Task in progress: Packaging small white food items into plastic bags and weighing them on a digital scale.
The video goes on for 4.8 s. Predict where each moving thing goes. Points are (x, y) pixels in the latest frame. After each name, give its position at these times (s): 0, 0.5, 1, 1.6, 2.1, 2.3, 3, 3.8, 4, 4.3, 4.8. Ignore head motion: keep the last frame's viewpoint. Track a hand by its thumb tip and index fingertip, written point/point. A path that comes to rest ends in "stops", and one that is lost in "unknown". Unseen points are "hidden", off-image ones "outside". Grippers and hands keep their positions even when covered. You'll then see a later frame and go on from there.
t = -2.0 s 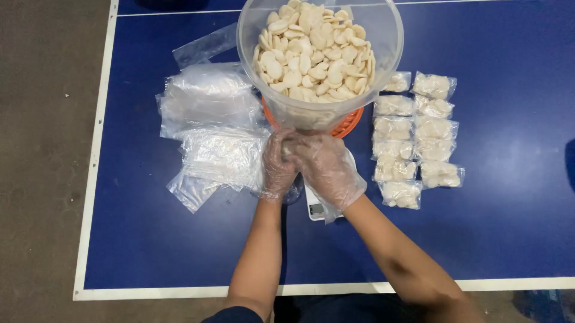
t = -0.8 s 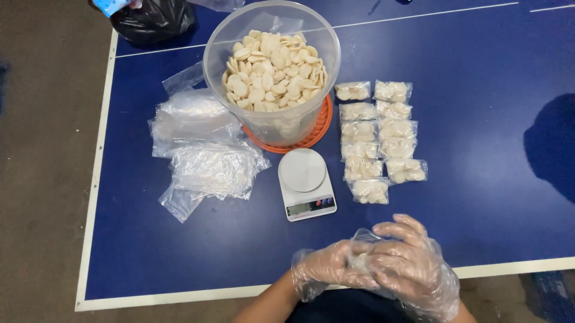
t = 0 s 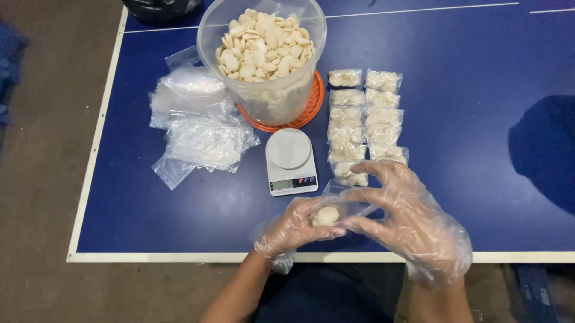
clear bag of white food pieces: (329, 214) (326, 205) (314, 205) (299, 195) (307, 186) (294, 159) (292, 152) stops
left hand: (341, 234)/(347, 206) (340, 242)/(332, 195) (319, 207)/(316, 193) (292, 186)/(295, 180) (306, 189)/(300, 181) (293, 155)/(290, 156) (260, 177)/(249, 170) (283, 202)/(260, 172) (283, 201)/(260, 172) (279, 198)/(260, 171) (275, 197)/(259, 173)
right hand: (346, 228)/(339, 204) (329, 221)/(333, 213) (352, 182)/(364, 173) (310, 210)/(294, 199) (317, 191)/(319, 182) (307, 207)/(304, 199) (286, 221)/(302, 237) (284, 222)/(300, 236) (284, 222)/(299, 236) (284, 221)/(299, 234) (301, 204)/(302, 212)

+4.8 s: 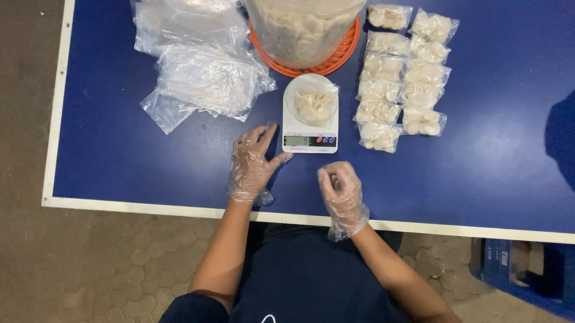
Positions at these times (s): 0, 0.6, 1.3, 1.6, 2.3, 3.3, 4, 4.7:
clear bag of white food pieces: (314, 104) (314, 104) (314, 104) (314, 104) (314, 104) (369, 98) (330, 100) (349, 95)
left hand: (291, 155)/(275, 125) (240, 123)/(260, 125) (235, 91)/(254, 115) (179, 113)/(211, 135) (186, 89)/(215, 113) (324, 57)/(310, 58) (333, 88)/outside (325, 55)/(344, 47)
right hand: (324, 167)/(324, 176) (323, 169)/(323, 174) (321, 165)/(321, 170) (319, 157)/(316, 163) (307, 120)/(315, 76) (349, 97)/(356, 65) (325, 80)/(327, 80) (358, 62)/(374, 20)

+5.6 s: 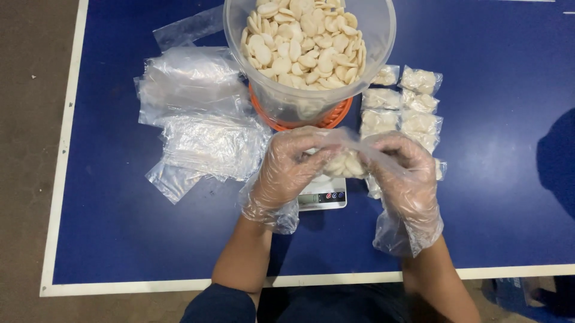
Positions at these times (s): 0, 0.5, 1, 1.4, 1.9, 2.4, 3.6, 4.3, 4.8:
clear bag of white food pieces: (346, 160) (343, 157) (352, 174) (357, 182) (356, 183) (361, 187) (355, 179) (350, 164) (345, 167)
left hand: (343, 154)/(344, 147) (340, 147)/(342, 146) (330, 155)/(349, 147) (343, 164)/(349, 154) (340, 198)/(345, 149) (352, 197)/(366, 169) (353, 190)/(348, 164) (352, 171)/(332, 149) (347, 169)/(352, 152)
right hand: (357, 156)/(366, 146) (343, 153)/(347, 142) (360, 168)/(357, 150) (372, 176)/(374, 143) (374, 179)/(372, 166) (376, 177)/(370, 160) (384, 169)/(382, 163) (342, 179)/(347, 145) (356, 175)/(348, 156)

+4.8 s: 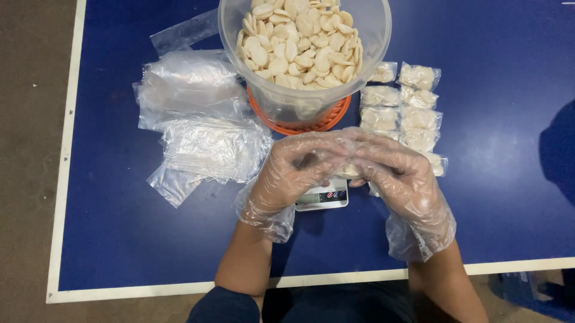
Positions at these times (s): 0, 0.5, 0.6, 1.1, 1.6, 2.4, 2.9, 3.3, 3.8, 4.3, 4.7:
clear bag of white food pieces: (344, 165) (334, 153) (341, 154) (348, 162) (387, 218) (431, 192) stops
left hand: (345, 168)/(350, 150) (344, 165)/(342, 133) (346, 182)/(341, 126) (356, 174)/(348, 144) (392, 246)/(386, 223) (251, 235)/(254, 228) (247, 210)/(235, 206) (247, 179)/(242, 177) (208, 163)/(172, 165) (196, 163)/(193, 164) (190, 169)/(187, 169)
right hand: (355, 173)/(346, 154) (345, 171)/(348, 148) (354, 171)/(358, 146) (348, 188)/(372, 150) (387, 232)/(408, 203) (438, 197)/(460, 183) (434, 197)/(459, 185) (448, 199)/(466, 189) (445, 199)/(456, 191) stops

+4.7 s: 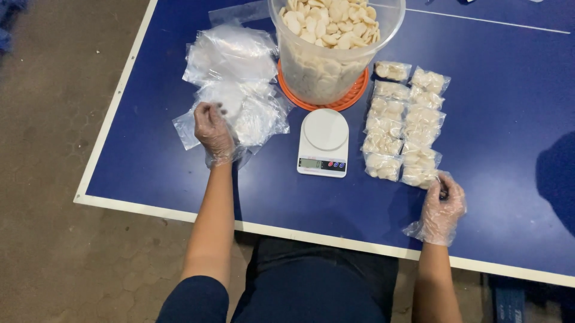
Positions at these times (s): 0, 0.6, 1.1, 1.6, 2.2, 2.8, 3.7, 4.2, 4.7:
empty clear plastic bag: (230, 106) (266, 71) (315, 74) (337, 80) (327, 87) (322, 90) (171, 124) (265, 85) (345, 84)
empty clear plastic bag: hidden hidden hidden hidden hidden (343, 68) (265, 90) (264, 40) (264, 40)
left hand: (217, 105)/(215, 104) (261, 63)/(253, 55) (291, 44)/(288, 47) (320, 61)/(320, 59) (318, 58)/(317, 54) (311, 54)/(314, 53) (108, 93)/(146, 72) (223, 52)/(222, 52) (345, 79)/(345, 52)
right hand: (433, 181)/(441, 175) (461, 187)/(461, 179) (458, 186)/(459, 178) (406, 135)/(405, 124) (369, 98)/(355, 102) (366, 106)/(364, 106) (290, 104)/(292, 107) (327, 72)/(312, 76) (356, 96)/(380, 68)

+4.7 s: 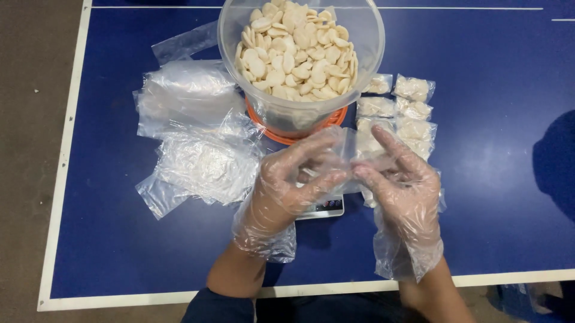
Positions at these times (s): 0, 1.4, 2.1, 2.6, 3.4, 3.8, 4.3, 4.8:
empty clear plastic bag: (341, 166) (377, 291) (372, 320) (388, 312) (396, 318) (380, 308) (361, 322) (371, 295)
left hand: (344, 175)/(336, 137) (405, 263)/(406, 262) (371, 255)/(393, 256) (380, 292)/(414, 280) outside/(405, 268) outside/(397, 260) (371, 313)/(392, 302) (389, 316)/(391, 253)
right hand: (355, 171)/(376, 128) (416, 253)/(399, 256) (405, 291)/(407, 287) (425, 290)/(394, 284) (395, 311)/(383, 308) (397, 320)/(365, 288) outside (372, 299)/(355, 299)

